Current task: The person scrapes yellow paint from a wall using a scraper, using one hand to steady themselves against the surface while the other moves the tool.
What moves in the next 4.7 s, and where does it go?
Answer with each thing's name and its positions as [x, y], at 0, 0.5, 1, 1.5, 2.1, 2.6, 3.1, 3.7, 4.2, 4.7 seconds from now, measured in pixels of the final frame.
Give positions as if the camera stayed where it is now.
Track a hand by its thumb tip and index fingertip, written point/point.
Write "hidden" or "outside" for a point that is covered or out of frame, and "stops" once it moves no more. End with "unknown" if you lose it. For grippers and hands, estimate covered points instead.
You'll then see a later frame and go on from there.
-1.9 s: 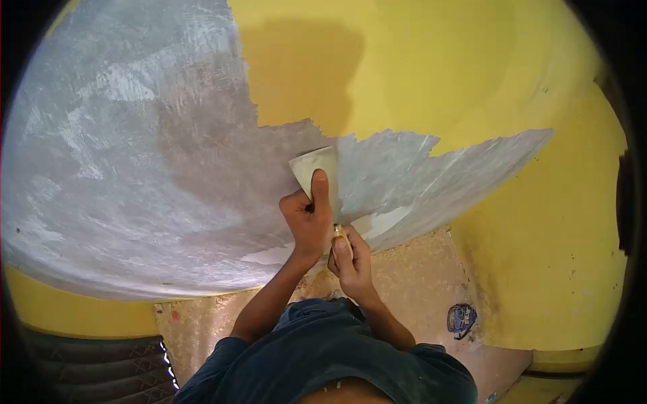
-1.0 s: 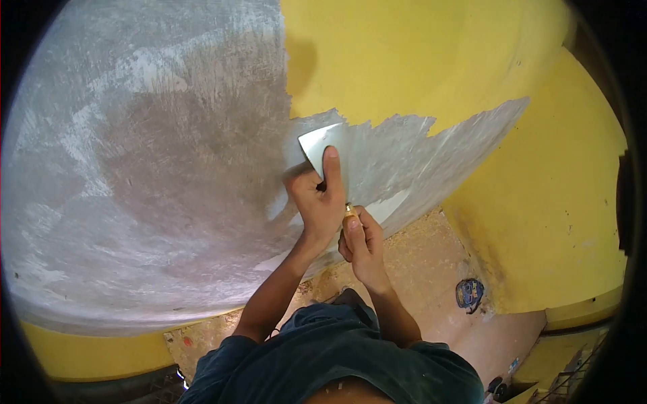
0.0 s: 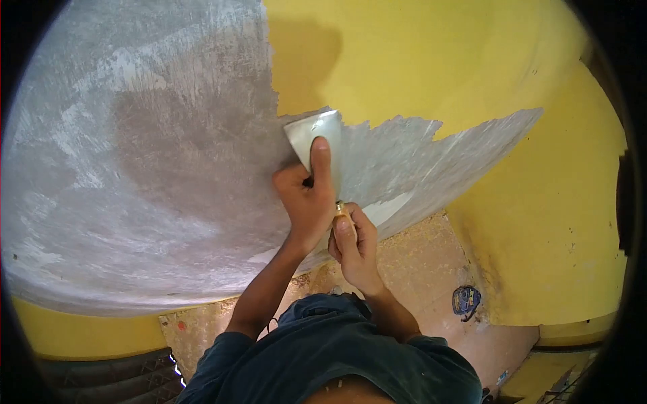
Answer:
metal paint scraper with wooden handle: [327, 161] [325, 173] [333, 162] [331, 175] [339, 154] [334, 171] [336, 161] [332, 162] [327, 170] [336, 162]
left hand: [322, 139]/[323, 193] [321, 149]/[324, 197] [328, 146]/[330, 193] [330, 153]/[331, 197] [336, 132]/[334, 184] [331, 146]/[334, 192] [330, 143]/[332, 191] [326, 143]/[327, 192] [325, 143]/[329, 193] [334, 140]/[333, 194]
right hand: [337, 219]/[325, 217] [336, 225]/[324, 224] [345, 218]/[331, 217] [342, 223]/[330, 221] [349, 212]/[334, 215] [346, 220]/[333, 222] [347, 216]/[332, 218] [347, 215]/[331, 217] [345, 217]/[329, 219] [352, 213]/[336, 215]

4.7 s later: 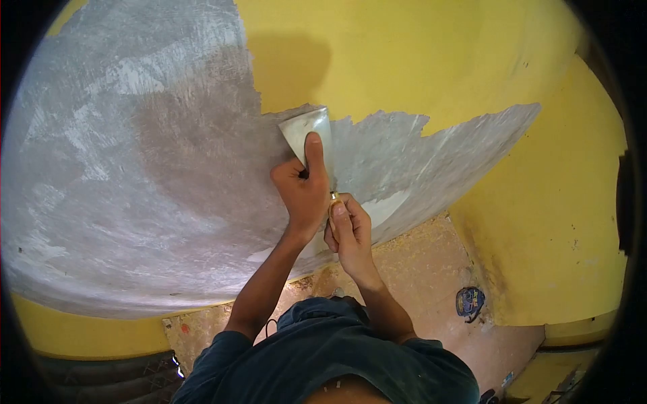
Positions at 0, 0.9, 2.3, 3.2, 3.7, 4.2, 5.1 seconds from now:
metal paint scraper with wooden handle: [319, 156] [326, 164] [323, 156] [326, 154] [322, 162] [321, 152] [321, 172]
left hand: [316, 135]/[317, 185] [322, 145]/[320, 194] [318, 137]/[320, 186] [322, 132]/[321, 181] [319, 142]/[321, 189] [315, 134]/[320, 181] [314, 158]/[311, 196]
right hand: [336, 203]/[322, 207] [341, 207]/[327, 218] [338, 202]/[322, 206] [339, 200]/[324, 207] [336, 205]/[322, 208] [335, 200]/[319, 206] [327, 205]/[312, 198]

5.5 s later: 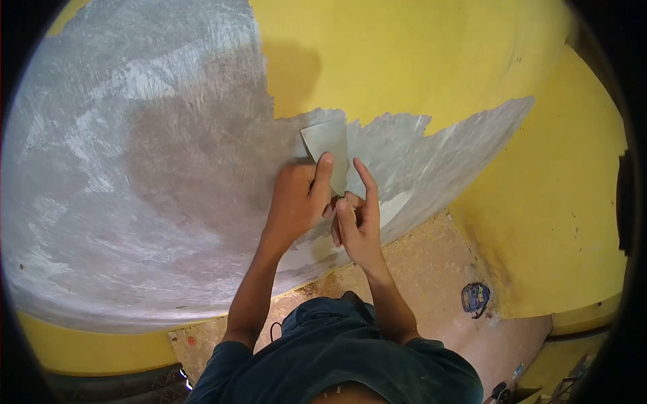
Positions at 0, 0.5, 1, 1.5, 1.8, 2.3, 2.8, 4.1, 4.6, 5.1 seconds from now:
metal paint scraper with wooden handle: [335, 167] [337, 171] [333, 169] [337, 162] [331, 166] [335, 162] [360, 173] [360, 173] [363, 166] [367, 160]
left hand: [330, 157]/[327, 199] [320, 198]/[300, 201] [254, 45]/outside [255, 45]/outside unknown
right hand: [340, 201]/[353, 162] [333, 199]/[340, 160] [332, 201]/[340, 162] [334, 194]/[341, 158] [333, 195]/[340, 160] [331, 197]/[339, 162] [352, 202]/[352, 164] [354, 192]/[359, 159] [360, 185]/[364, 154] [356, 185]/[363, 151]

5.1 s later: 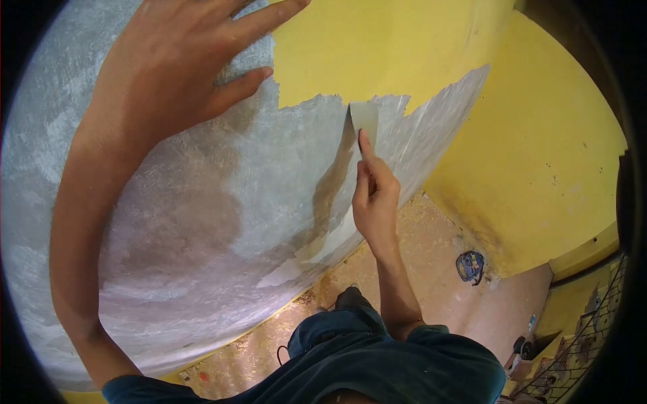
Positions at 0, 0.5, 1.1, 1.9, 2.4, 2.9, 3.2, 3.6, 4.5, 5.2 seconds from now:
left hand: [262, 65]/outside [262, 64]/outside [261, 66]/[289, 1] [256, 83]/[286, 13] [260, 68]/[292, 0] unknown

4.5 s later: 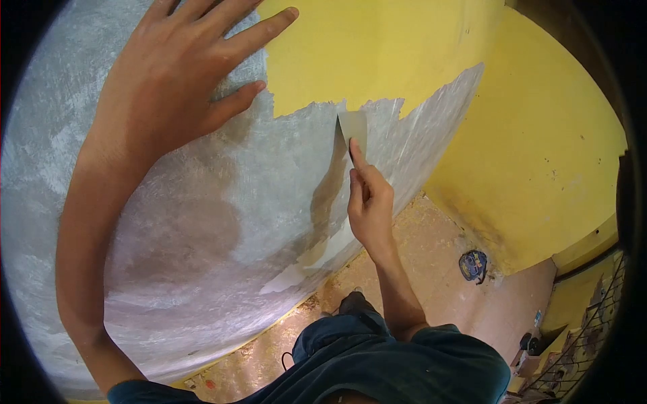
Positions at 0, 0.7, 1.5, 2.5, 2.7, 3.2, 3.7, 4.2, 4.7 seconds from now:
metal paint scraper with wooden handle: [358, 151] [362, 136] [359, 137] [358, 145] [361, 137] [358, 137] [357, 146] [356, 149] [351, 146]

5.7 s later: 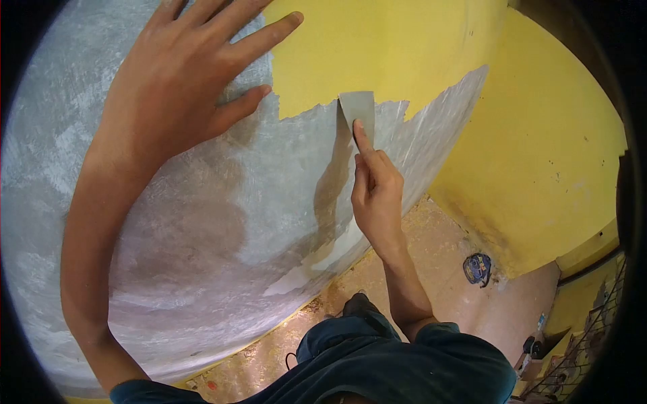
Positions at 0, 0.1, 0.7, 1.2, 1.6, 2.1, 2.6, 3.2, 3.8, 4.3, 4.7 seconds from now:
metal paint scraper with wooden handle: [363, 134] [359, 146] [364, 144] [364, 142] [367, 134] [355, 155] [357, 141] [357, 146] [355, 145] [352, 143] [349, 156]
right hand: [359, 164]/[358, 123] [357, 175]/[352, 136] [362, 172]/[359, 132] [362, 169]/[360, 131] [363, 164]/[361, 122] [355, 184]/[349, 144] [358, 169]/[351, 130] [356, 176]/[351, 135] [354, 176]/[346, 136] [353, 175]/[344, 133] [350, 184]/[343, 141]

